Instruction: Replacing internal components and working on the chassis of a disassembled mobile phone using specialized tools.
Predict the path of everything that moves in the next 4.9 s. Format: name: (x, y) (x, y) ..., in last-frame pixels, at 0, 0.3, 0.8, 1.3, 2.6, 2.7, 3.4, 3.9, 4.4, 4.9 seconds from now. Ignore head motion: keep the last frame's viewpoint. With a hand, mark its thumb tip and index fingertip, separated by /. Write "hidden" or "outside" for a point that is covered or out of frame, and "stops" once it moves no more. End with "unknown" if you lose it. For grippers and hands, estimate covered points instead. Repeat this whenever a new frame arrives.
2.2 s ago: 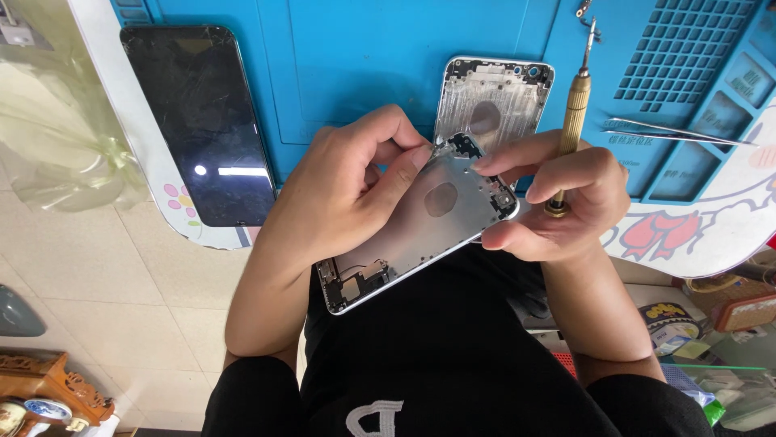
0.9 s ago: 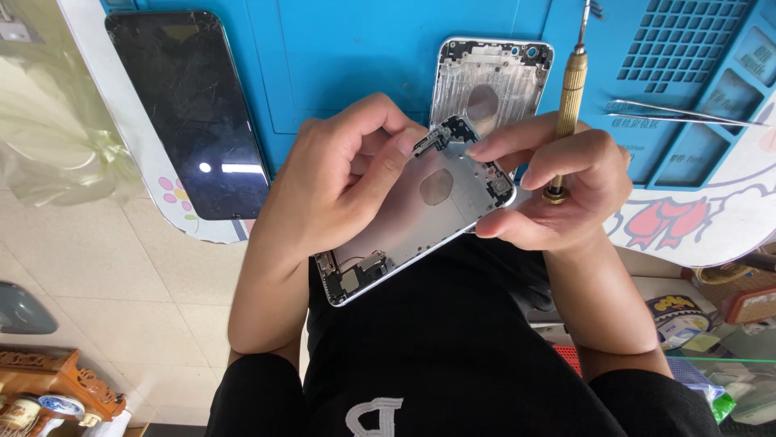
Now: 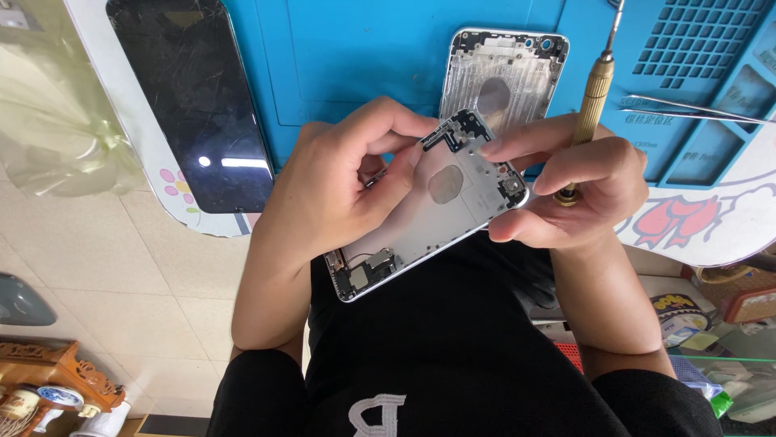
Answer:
silver phone chassis with components: (424, 209) (426, 206) (430, 205) (432, 199) (429, 196) (428, 196) (452, 178) (465, 167) (460, 166) (451, 158)
brass precision screwdriver: (592, 103) (603, 107) (606, 119) (617, 123) (601, 110) (594, 106) (605, 117) (545, 144) (535, 149) (523, 137)
left hand: (419, 154)/(421, 130) (415, 144)/(422, 121) (418, 149)/(425, 119) (408, 146)/(421, 118) (413, 136)/(430, 127) (410, 136)/(431, 119) (426, 134)/(445, 113) (426, 148)/(458, 104) (420, 156)/(458, 97) (416, 149)/(445, 93)
right hand: (492, 235)/(551, 170) (497, 231)/(558, 174) (496, 239)/(553, 188) (503, 235)/(566, 183) (494, 223)/(556, 171) (493, 213)/(550, 167) (578, 159)/(645, 107) (554, 146)/(555, 119) (550, 149)/(540, 124) (529, 133)/(531, 115)

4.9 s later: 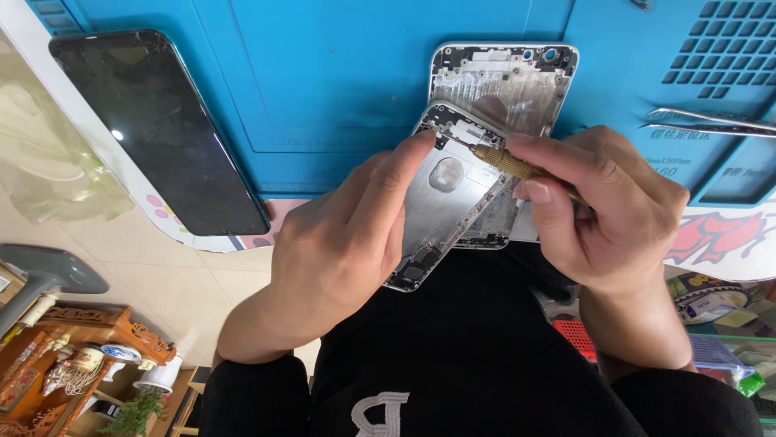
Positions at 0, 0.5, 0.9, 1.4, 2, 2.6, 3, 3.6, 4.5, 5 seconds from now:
silver phone chassis with components: (432, 199) (431, 198) (442, 206) (443, 209) (447, 207) (449, 205) (451, 206) (448, 204) (451, 206) (446, 189)
brass precision screwdriver: (518, 169) (531, 171) (637, 192) (640, 207) (637, 207) (646, 210) (658, 226) (651, 217) (596, 223) (545, 164)
left hand: (396, 184)/(419, 132) (395, 185)/(419, 129) (401, 184)/(431, 139) (410, 166)/(430, 137) (415, 162)/(433, 142) (417, 161)/(435, 140) (420, 161)/(435, 141) (418, 159)/(433, 140) (412, 172)/(442, 135) (403, 169)/(430, 131)
right hand: (525, 164)/(527, 144) (531, 164)/(550, 161) (639, 201)/(657, 170) (628, 195)/(656, 191) (626, 195)/(651, 196) (636, 200)/(663, 192) (637, 213)/(668, 207) (637, 202)/(662, 198) (595, 210)/(620, 194) (541, 152)/(544, 138)

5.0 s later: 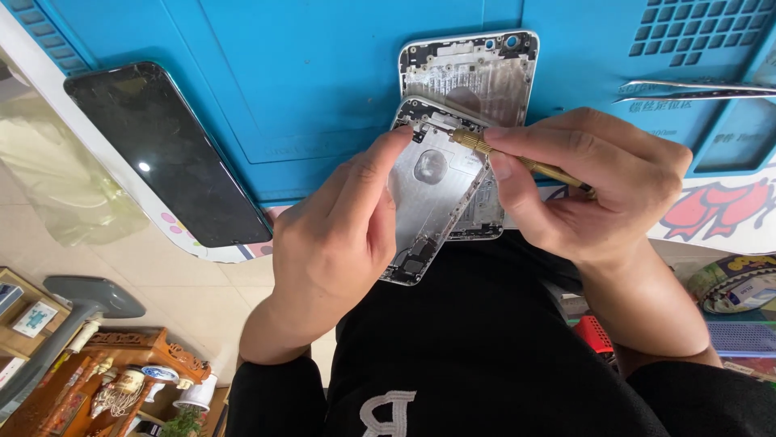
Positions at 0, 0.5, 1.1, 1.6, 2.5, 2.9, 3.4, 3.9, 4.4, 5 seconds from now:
silver phone chassis with components: (420, 191) (420, 191) (421, 190) (409, 202) (405, 348) (404, 352) (403, 348) (414, 346) (420, 345) (423, 331)
brass precision screwdriver: (512, 158) (511, 161) (513, 161) (524, 150) (470, 228) (469, 243) (476, 243) (486, 238) (502, 244) (504, 232)
left hand: (379, 176)/(395, 138) (385, 179)/(403, 133) (383, 183)/(405, 136) (377, 176)/(367, 149) (400, 305)/(407, 267) (401, 309)/(422, 284) (402, 306)/(427, 274) (412, 312)/(427, 287) (422, 310)/(426, 281) (442, 301)/(440, 283)
right hand: (508, 147)/(505, 133) (501, 148)/(505, 133) (501, 147)/(509, 132) (512, 145)/(525, 138) (462, 276)/(461, 261) (455, 284)/(458, 279) (450, 282)/(452, 281) (458, 275)/(459, 275) (466, 278)/(466, 276) (472, 268)/(468, 267)

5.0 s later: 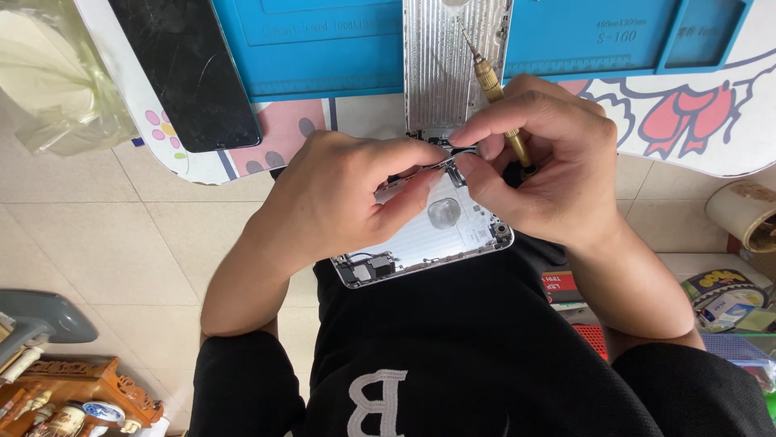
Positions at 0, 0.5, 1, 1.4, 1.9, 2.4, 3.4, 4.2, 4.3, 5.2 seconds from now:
silver phone chassis with components: (417, 222) (417, 222) (417, 224) (419, 226) (419, 221) (418, 219) (422, 210) (423, 216) (423, 214) (425, 202)
brass precision screwdriver: (498, 101) (501, 94) (504, 94) (503, 100) (502, 98) (502, 99) (507, 88) (504, 87) (505, 88) (515, 84)
left hand: (438, 182)/(437, 164) (430, 178)/(437, 155) (432, 176)/(437, 154) (436, 181)/(443, 155) (441, 187)/(447, 153) (440, 182)/(447, 153) (446, 170)/(448, 148) (449, 173)/(450, 148) (449, 173)/(450, 148) (448, 160)/(450, 126)
right hand: (467, 158)/(465, 138) (475, 158)/(470, 130) (466, 163)/(468, 121) (468, 164)/(467, 124) (466, 162)/(464, 122) (466, 162)/(469, 132) (475, 168)/(471, 114) (470, 168)/(470, 117) (473, 166)/(470, 110) (469, 153)/(476, 110)

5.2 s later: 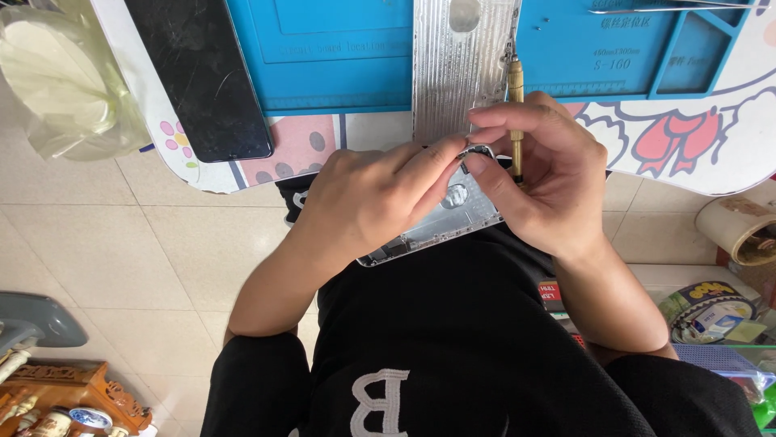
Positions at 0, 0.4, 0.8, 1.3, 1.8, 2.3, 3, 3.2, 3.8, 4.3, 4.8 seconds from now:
silver phone chassis with components: (429, 209) (428, 201) (429, 206) (427, 206) (416, 166) (421, 127) stops
brass precision screwdriver: (517, 100) (519, 95) (519, 94) (530, 100) (556, 71) (506, 110) (499, 105) (496, 105) (495, 105) (494, 102) (509, 106)
left hand: (451, 170)/(454, 138) (448, 162)/(456, 127) (451, 162)/(452, 126) (443, 164)/(462, 126) (429, 105)/(420, 92) (427, 73)/(418, 60) stops
right hand: (472, 163)/(479, 123) (477, 155)/(484, 114) (477, 155)/(488, 114) (479, 161)/(497, 121) (554, 107)/(530, 94) (487, 101)/(513, 96) (483, 97)/(505, 96) (482, 97)/(503, 96) (480, 99)/(504, 99) (481, 98)/(506, 100) (494, 103)/(518, 98)

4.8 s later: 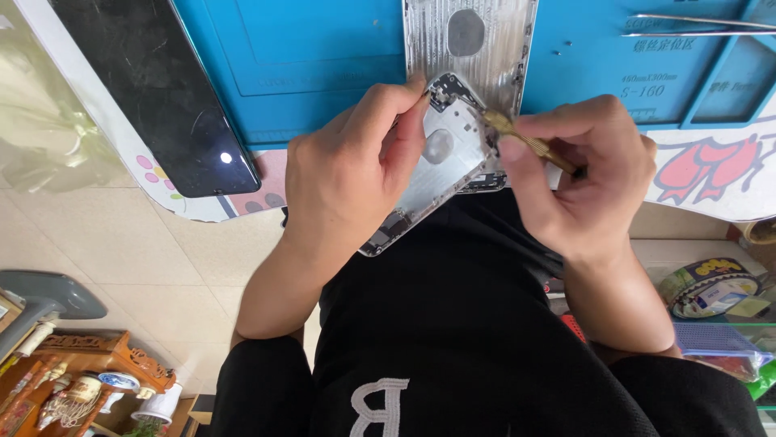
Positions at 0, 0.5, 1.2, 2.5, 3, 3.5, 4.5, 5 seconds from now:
silver phone chassis with components: (418, 166) (355, 210) (355, 203) (358, 202) (362, 201) (362, 201) (366, 199) (369, 202)
brass precision screwdriver: (524, 138) (558, 101) (554, 94) (493, 119) (490, 112) (488, 114) (532, 120) (576, 134)
left hand: (424, 105)/(411, 95) (407, 150)/(402, 147) (410, 143)/(404, 146) (405, 146)/(408, 145) (406, 143)/(409, 143) (409, 139)/(411, 146) (412, 137)/(412, 141) (417, 136)/(411, 140)
right hand: (506, 134)/(535, 131) (552, 104)/(568, 85) (542, 96)/(558, 78) (427, 218)/(483, 154) (438, 171)/(483, 151) (437, 147)/(478, 146) (457, 171)/(494, 155) (581, 177)/(548, 135)

